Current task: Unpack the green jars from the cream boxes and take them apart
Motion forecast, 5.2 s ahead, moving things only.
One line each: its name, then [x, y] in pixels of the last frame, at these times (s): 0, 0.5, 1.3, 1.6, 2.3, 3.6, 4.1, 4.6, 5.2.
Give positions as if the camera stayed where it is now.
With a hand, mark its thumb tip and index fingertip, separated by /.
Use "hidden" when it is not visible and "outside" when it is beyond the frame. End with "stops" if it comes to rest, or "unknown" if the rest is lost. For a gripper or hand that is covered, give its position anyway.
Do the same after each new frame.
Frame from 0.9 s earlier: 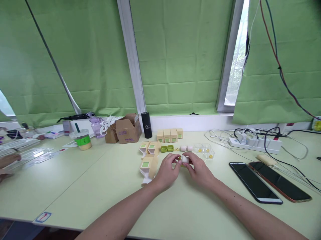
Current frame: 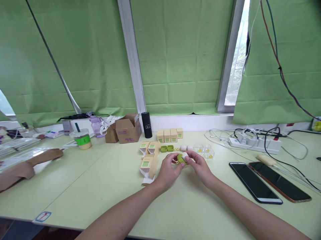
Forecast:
white inner jar cup: [187, 159] [193, 150] [194, 150] [197, 148] hidden hidden hidden hidden hidden
left hand: [184, 163]/[182, 156] [181, 163]/[180, 154] [180, 162]/[179, 153] [180, 164]/[179, 154] [180, 164]/[179, 154] [182, 162]/[177, 151] [186, 162]/[179, 156] stops
right hand: [186, 156]/[182, 155] [197, 147]/[192, 151] [192, 150]/[192, 146] [194, 149]/[195, 142] [194, 153]/[188, 150] [187, 160]/[184, 153] [185, 164]/[183, 153] stops

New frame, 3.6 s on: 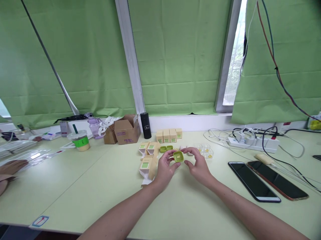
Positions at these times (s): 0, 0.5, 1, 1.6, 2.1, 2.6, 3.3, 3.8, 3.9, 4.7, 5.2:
green jar shell: [178, 157] [181, 158] [182, 157] stops
left hand: [181, 163]/[177, 152] [186, 163]/[179, 156] [184, 160]/[177, 155] [181, 158]/[176, 156] [181, 160]/[178, 156] [181, 161]/[180, 157] [180, 161]/[180, 159] [180, 161]/[180, 162] [180, 161]/[180, 163] [181, 162]/[179, 154] [181, 165]/[180, 153]
right hand: [187, 161]/[184, 153] [184, 165]/[182, 153] [184, 162]/[183, 152] [184, 163]/[185, 153] [184, 163]/[185, 153] [184, 164]/[183, 154] [184, 166]/[182, 155] [183, 166]/[181, 156] [183, 167]/[181, 157] [185, 161]/[181, 152] [187, 164]/[183, 152]

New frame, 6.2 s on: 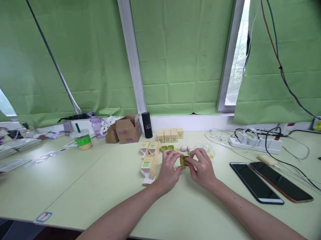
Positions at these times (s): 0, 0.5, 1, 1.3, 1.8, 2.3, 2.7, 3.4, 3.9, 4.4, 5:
green jar shell: [184, 161] [184, 163] [184, 162] [184, 162] [183, 160] [183, 160] [182, 160] [178, 155] [171, 149] [170, 149] [172, 152]
small pale yellow jar pin: hidden hidden hidden hidden hidden hidden hidden [184, 160] [179, 150] stops
left hand: [182, 166]/[185, 157] [182, 166]/[186, 158] [183, 165]/[186, 157] [182, 165]/[185, 156] [182, 164]/[185, 156] [181, 164]/[184, 155] [181, 164]/[183, 155] [176, 160]/[177, 151] [171, 154]/[167, 146] [170, 153]/[166, 146] [171, 151]/[170, 154]
right hand: [190, 161]/[185, 161] [190, 160]/[186, 162] [190, 160]/[186, 163] [190, 160]/[186, 163] [189, 160]/[186, 163] [189, 160]/[185, 163] [188, 160]/[185, 163] [189, 160]/[186, 162] [184, 153]/[182, 155] [180, 152]/[179, 154] [181, 170]/[179, 171]

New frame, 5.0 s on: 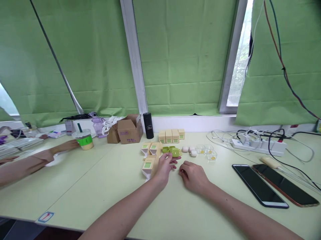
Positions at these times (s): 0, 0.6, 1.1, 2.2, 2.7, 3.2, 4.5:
left hand: [174, 152]/[173, 155] [174, 149]/[172, 152] [172, 157]/[172, 162] [170, 156]/[172, 158] [170, 157]/[171, 161] [174, 170]/[174, 177] [180, 174]/[180, 176]
right hand: [183, 171]/[181, 172] [184, 173]/[182, 174] [184, 173]/[182, 175] [184, 173]/[182, 174] [184, 173]/[181, 174] [186, 160]/[182, 157] [184, 135]/[184, 130]

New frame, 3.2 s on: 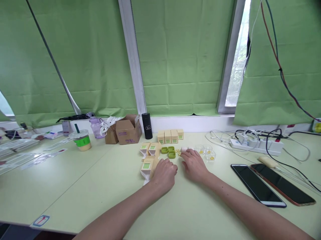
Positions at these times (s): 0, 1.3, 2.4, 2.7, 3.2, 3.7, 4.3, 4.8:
cream box with green label: [181, 135] [181, 136] [182, 163] [182, 164] [183, 163] [183, 164] [182, 163] [182, 162]
left hand: [173, 171]/[173, 178] [179, 175]/[179, 177] [173, 167]/[175, 154] [175, 172]/[178, 154] [176, 175]/[177, 156] [178, 172]/[176, 157] [176, 171]/[174, 158] [181, 168]/[175, 153]
right hand: [185, 161]/[180, 158] [183, 135]/[182, 131] [189, 171]/[186, 154] [189, 168]/[187, 157] [190, 167]/[188, 157] [193, 164]/[189, 157] [193, 160]/[190, 155] [194, 163]/[189, 155]

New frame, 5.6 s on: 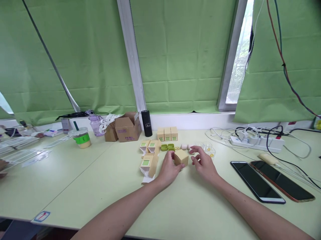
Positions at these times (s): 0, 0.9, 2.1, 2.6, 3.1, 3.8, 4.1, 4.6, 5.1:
left hand: [184, 165]/[177, 155] [180, 163]/[185, 159] [182, 167]/[183, 157] [182, 169]/[182, 157] [180, 167]/[181, 158] [181, 167]/[182, 150] stops
right hand: [193, 157]/[190, 149] [190, 163]/[190, 151] [188, 162]/[189, 153] [193, 157]/[190, 154] [197, 152]/[195, 146] [199, 155]/[190, 151] [195, 158]/[185, 154] [193, 163]/[193, 165] [191, 166]/[186, 161]

